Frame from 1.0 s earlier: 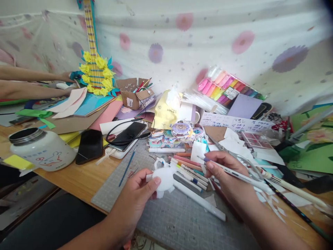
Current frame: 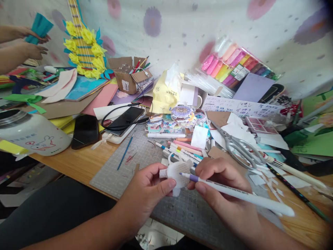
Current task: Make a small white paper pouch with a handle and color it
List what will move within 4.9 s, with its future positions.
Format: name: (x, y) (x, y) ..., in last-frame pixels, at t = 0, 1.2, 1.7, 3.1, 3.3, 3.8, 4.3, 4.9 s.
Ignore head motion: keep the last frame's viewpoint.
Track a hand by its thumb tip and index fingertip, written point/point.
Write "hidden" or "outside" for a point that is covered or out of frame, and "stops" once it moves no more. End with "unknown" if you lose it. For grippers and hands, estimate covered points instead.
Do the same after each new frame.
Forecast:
white marker with purple band: (235, 193) (232, 198) (235, 194) (238, 202) (243, 195) (239, 194) (246, 196) (234, 199)
left hand: (179, 178)/(176, 179) (180, 183)/(174, 185) (181, 187)/(175, 187) (179, 183)/(171, 185) (180, 186)/(173, 185) (180, 188)/(172, 188) (176, 180)/(171, 184) (182, 190)/(173, 189)
right hand: (197, 183)/(203, 184) (193, 187)/(199, 187) (195, 181)/(200, 181) (195, 189)/(196, 195) (201, 184)/(206, 188) (197, 181)/(202, 182) (202, 180)/(209, 186) (193, 186)/(195, 187)

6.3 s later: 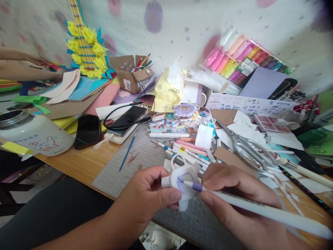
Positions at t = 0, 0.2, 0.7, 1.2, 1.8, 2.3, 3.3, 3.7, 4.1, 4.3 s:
white marker with purple band: (254, 207) (255, 209) (256, 212) (264, 217) (259, 211) (261, 211) (261, 205) (266, 207) (268, 211) (268, 208)
right hand: (204, 192)/(208, 196) (204, 194)/(209, 201) (204, 194)/(209, 205) (208, 194)/(215, 206) (206, 192)/(211, 202) (209, 190)/(213, 199) (208, 187)/(215, 192) (211, 186)/(223, 198) (211, 188)/(219, 197) (213, 188)/(222, 198)

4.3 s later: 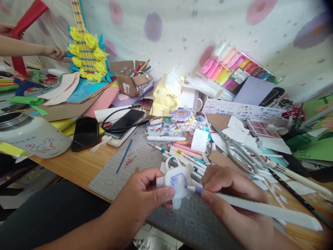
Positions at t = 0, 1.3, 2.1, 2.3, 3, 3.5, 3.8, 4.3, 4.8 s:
small white paper pouch with handle: (177, 183) (176, 182) (175, 184) (176, 184) (177, 181) (174, 177) (173, 175) (173, 176) (173, 179)
white marker with purple band: (252, 206) (243, 210) (239, 207) (241, 206) (237, 218) (226, 216) (235, 212) (239, 217) (245, 207)
left hand: (180, 193)/(172, 192) (178, 190)/(174, 190) (178, 189)/(170, 192) (178, 189)/(170, 192) (177, 189)/(170, 194) (174, 182)/(167, 189) (174, 180)/(169, 186) (174, 182)/(168, 188) (172, 185)/(167, 191)
right hand: (205, 189)/(212, 198) (199, 192)/(201, 198) (198, 191)/(200, 198) (198, 189)/(200, 195) (198, 193)/(198, 202) (197, 194)/(196, 202) (199, 194)/(198, 201) (196, 192)/(196, 200) (202, 186)/(201, 191)

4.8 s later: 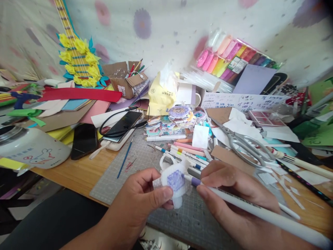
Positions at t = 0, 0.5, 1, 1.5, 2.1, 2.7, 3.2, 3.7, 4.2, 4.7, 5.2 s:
white marker with purple band: (252, 208) (246, 217) (250, 210) (252, 210) (254, 208) (251, 205) (257, 211) (246, 216) (240, 219) (254, 222) (248, 216)
left hand: (174, 187)/(169, 193) (174, 185)/(168, 190) (173, 188)/(167, 195) (176, 187)/(169, 192) (178, 190)/(171, 192) (179, 191)/(171, 195) (173, 186)/(169, 192) (178, 189)/(171, 195) (180, 189)/(176, 193) (176, 186)/(171, 194) (176, 185)/(172, 192)
right hand: (204, 186)/(203, 193) (202, 191)/(202, 201) (203, 186)/(204, 193) (203, 187)/(203, 198) (202, 187)/(202, 198) (203, 188)/(205, 193) (205, 187)/(209, 200) (200, 196)/(202, 201) (193, 198)/(192, 201) (201, 196)/(199, 208) (199, 194)/(201, 207)

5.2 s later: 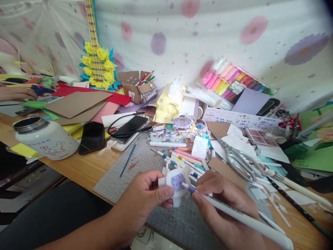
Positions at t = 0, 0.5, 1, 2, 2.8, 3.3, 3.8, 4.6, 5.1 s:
white marker with purple band: (235, 213) (226, 215) (224, 219) (243, 208) (231, 219) (230, 221) (238, 214) (237, 213) (239, 209)
left hand: (177, 187)/(173, 192) (178, 191)/(174, 195) (179, 189)/(173, 194) (177, 189)/(169, 194) (182, 197)/(174, 200) (181, 196)/(174, 199) (182, 195)/(174, 196) (181, 193)/(175, 196) (180, 192)/(173, 197)
right hand: (197, 195)/(198, 204) (191, 199)/(193, 201) (192, 202)/(191, 208) (203, 187)/(205, 194) (194, 201)/(194, 207) (196, 200)/(196, 211) (199, 194)/(201, 201) stops

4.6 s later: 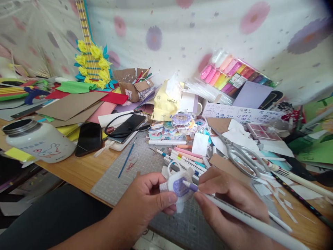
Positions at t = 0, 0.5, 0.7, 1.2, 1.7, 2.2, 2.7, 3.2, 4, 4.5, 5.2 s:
white marker with purple band: (242, 216) (244, 211) (238, 217) (230, 220) (239, 212) (244, 215) (235, 224) (233, 228) (243, 218) (239, 221) (249, 215)
right hand: (199, 193)/(200, 201) (199, 192)/(200, 202) (197, 193)/(197, 203) (194, 197)/(194, 201) (200, 188)/(200, 195) (199, 189)/(200, 196) (194, 197)/(194, 203) (195, 202)/(193, 207) (200, 189)/(202, 198) (197, 194)/(197, 199) (204, 187)/(207, 200)

